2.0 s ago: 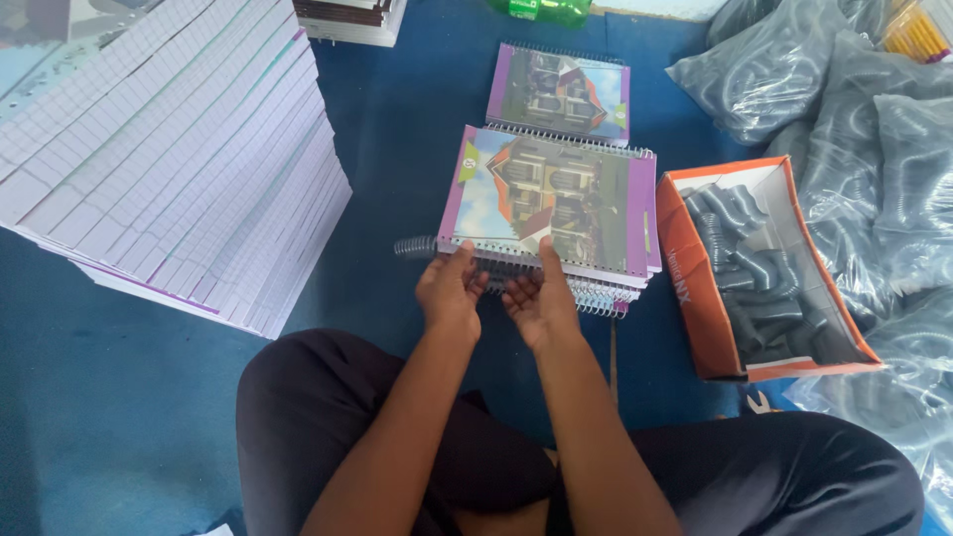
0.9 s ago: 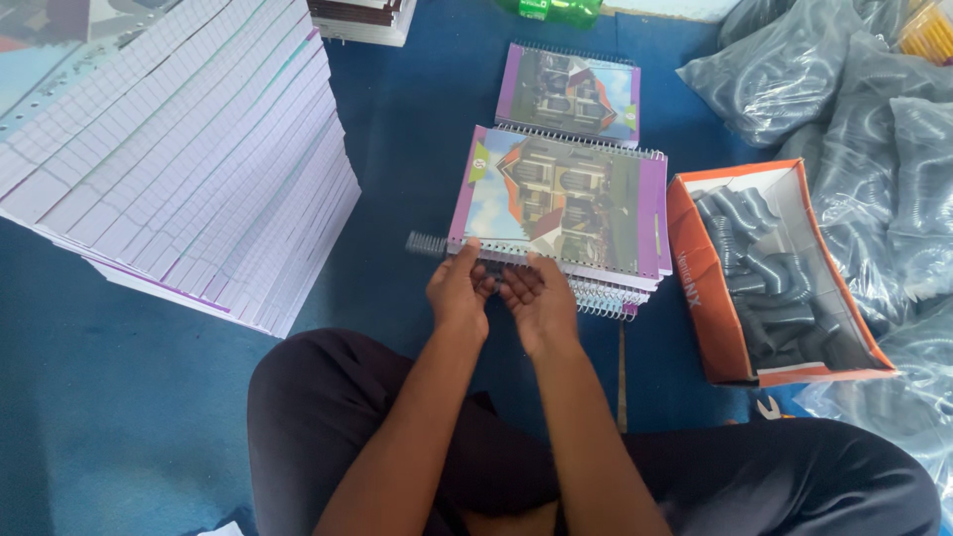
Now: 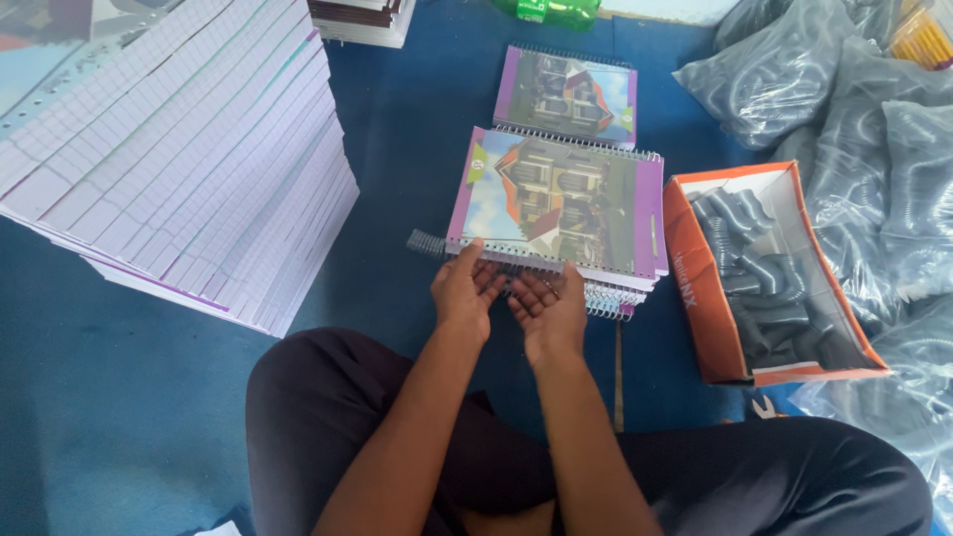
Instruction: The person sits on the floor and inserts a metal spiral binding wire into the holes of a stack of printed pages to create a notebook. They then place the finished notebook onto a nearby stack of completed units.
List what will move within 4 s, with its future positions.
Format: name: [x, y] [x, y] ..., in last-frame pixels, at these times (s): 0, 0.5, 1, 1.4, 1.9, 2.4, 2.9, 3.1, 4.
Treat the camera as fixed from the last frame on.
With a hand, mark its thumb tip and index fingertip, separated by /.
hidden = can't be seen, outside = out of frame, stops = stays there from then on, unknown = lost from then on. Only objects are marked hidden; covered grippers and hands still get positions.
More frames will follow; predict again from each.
right hand: [572, 267]/[543, 271] [571, 259]/[550, 279] [578, 248]/[545, 271] [540, 268]/[544, 262] [548, 240]/[537, 271] [534, 269]/[543, 258] [540, 245]/[535, 270] [549, 248]/[536, 265] [585, 260]/[551, 274]

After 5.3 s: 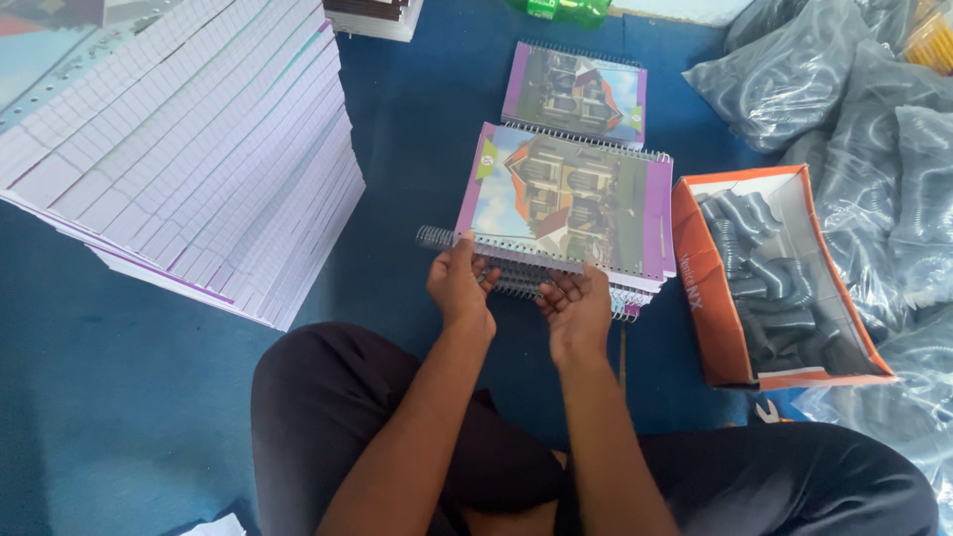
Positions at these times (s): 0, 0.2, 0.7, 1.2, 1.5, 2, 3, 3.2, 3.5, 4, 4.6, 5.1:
left hand: [468, 234]/[468, 245] [467, 235]/[467, 246] [465, 243]/[466, 245] [472, 228]/[469, 254] [459, 238]/[467, 240] [477, 232]/[467, 255] [482, 239]/[477, 259] [485, 236]/[483, 258] [485, 243]/[484, 247] [487, 240]/[482, 258] [469, 242]/[470, 247] [475, 229]/[482, 256]
right hand: [592, 262]/[563, 264] [591, 257]/[563, 272] [592, 250]/[563, 279] [557, 264]/[559, 259] [562, 249]/[554, 265] [562, 258]/[551, 259] [553, 261]/[544, 263] [549, 262]/[545, 267] [559, 258]/[544, 268] [597, 266]/[563, 272] [603, 248]/[574, 284] [553, 264]/[556, 261]

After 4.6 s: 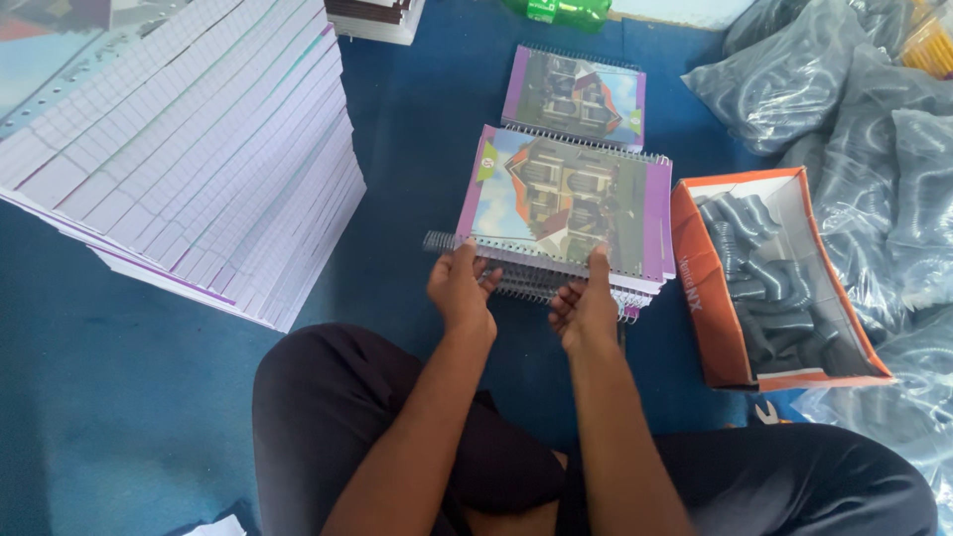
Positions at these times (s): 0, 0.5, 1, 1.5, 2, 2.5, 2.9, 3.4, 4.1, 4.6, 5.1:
left hand: [470, 242]/[471, 247] [476, 229]/[483, 256] [480, 247]/[479, 246] [487, 231]/[481, 261] [500, 247]/[490, 247] [462, 238]/[470, 252] [465, 231]/[463, 257] [449, 237]/[453, 239] [488, 243]/[487, 248] [502, 250]/[498, 247] [513, 249]/[510, 251]
right hand: [603, 248]/[574, 284] [554, 264]/[556, 261] [561, 244]/[551, 272] [540, 265]/[548, 258] [549, 245]/[542, 272] [566, 260]/[556, 266] [583, 262]/[568, 266] [604, 267]/[571, 273] stops

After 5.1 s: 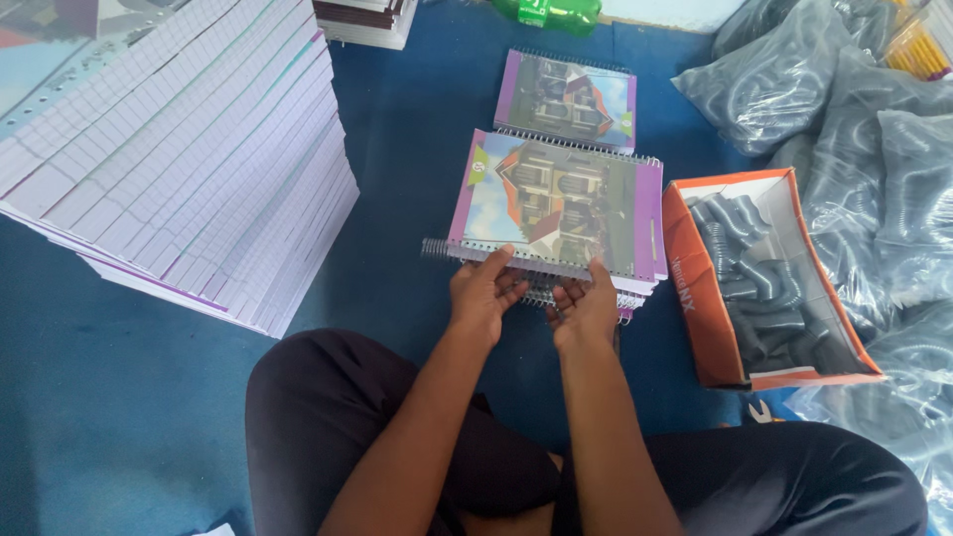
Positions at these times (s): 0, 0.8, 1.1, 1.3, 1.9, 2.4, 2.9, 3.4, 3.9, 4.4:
left hand: [508, 249]/[505, 251] [514, 252]/[506, 251] [513, 251]/[510, 253] [515, 251]/[512, 256] [501, 248]/[503, 250] [499, 239]/[504, 259] [478, 249]/[477, 251] [466, 241]/[476, 252] [475, 233]/[474, 260] [463, 235]/[465, 254]
right hand: [597, 260]/[572, 274] [597, 265]/[577, 274] [603, 258]/[577, 286] [605, 256]/[572, 268] [601, 248]/[561, 274] [560, 266]/[557, 265] [578, 254]/[551, 266] [545, 257]/[546, 263] [537, 258]/[537, 257] [541, 247]/[533, 270]

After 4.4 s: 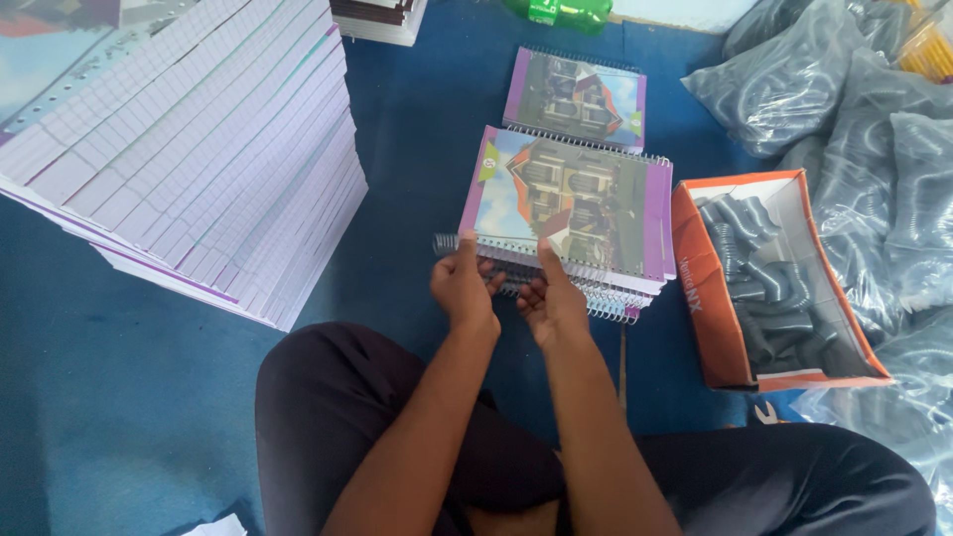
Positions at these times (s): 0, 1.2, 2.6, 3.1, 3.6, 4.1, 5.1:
left hand: [469, 234]/[471, 252] [500, 232]/[506, 255] [502, 237]/[510, 258] [511, 240]/[505, 259] [489, 243]/[491, 243] [497, 238]/[488, 258] [474, 238]/[484, 251]
right hand: [547, 246]/[539, 269] [609, 267]/[567, 267] [615, 257]/[587, 277] [593, 259]/[571, 257] [576, 251]/[564, 268] [560, 265]/[553, 260] [571, 263]/[560, 268]

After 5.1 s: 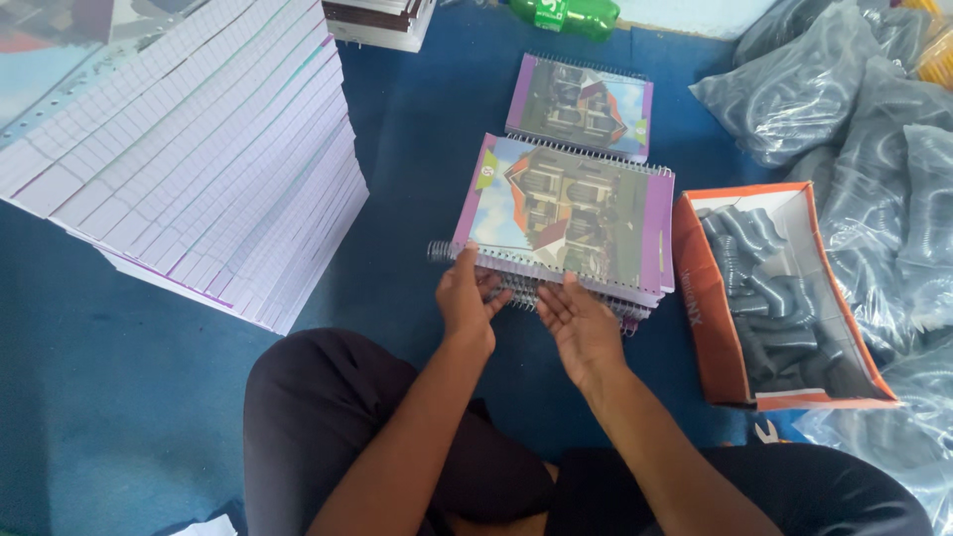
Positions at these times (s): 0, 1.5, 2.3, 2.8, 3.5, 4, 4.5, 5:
left hand: [471, 247]/[481, 261] [475, 238]/[474, 260] [468, 249]/[475, 250] [473, 234]/[469, 262] [517, 250]/[513, 264] [514, 247]/[511, 269] [502, 249]/[506, 251] [506, 241]/[500, 264]
right hand: [568, 275]/[558, 280] [532, 266]/[527, 262] [524, 248]/[518, 270] [551, 266]/[538, 263] [562, 259]/[547, 271] [622, 280]/[586, 277] [627, 266]/[591, 281] [626, 274]/[600, 275]

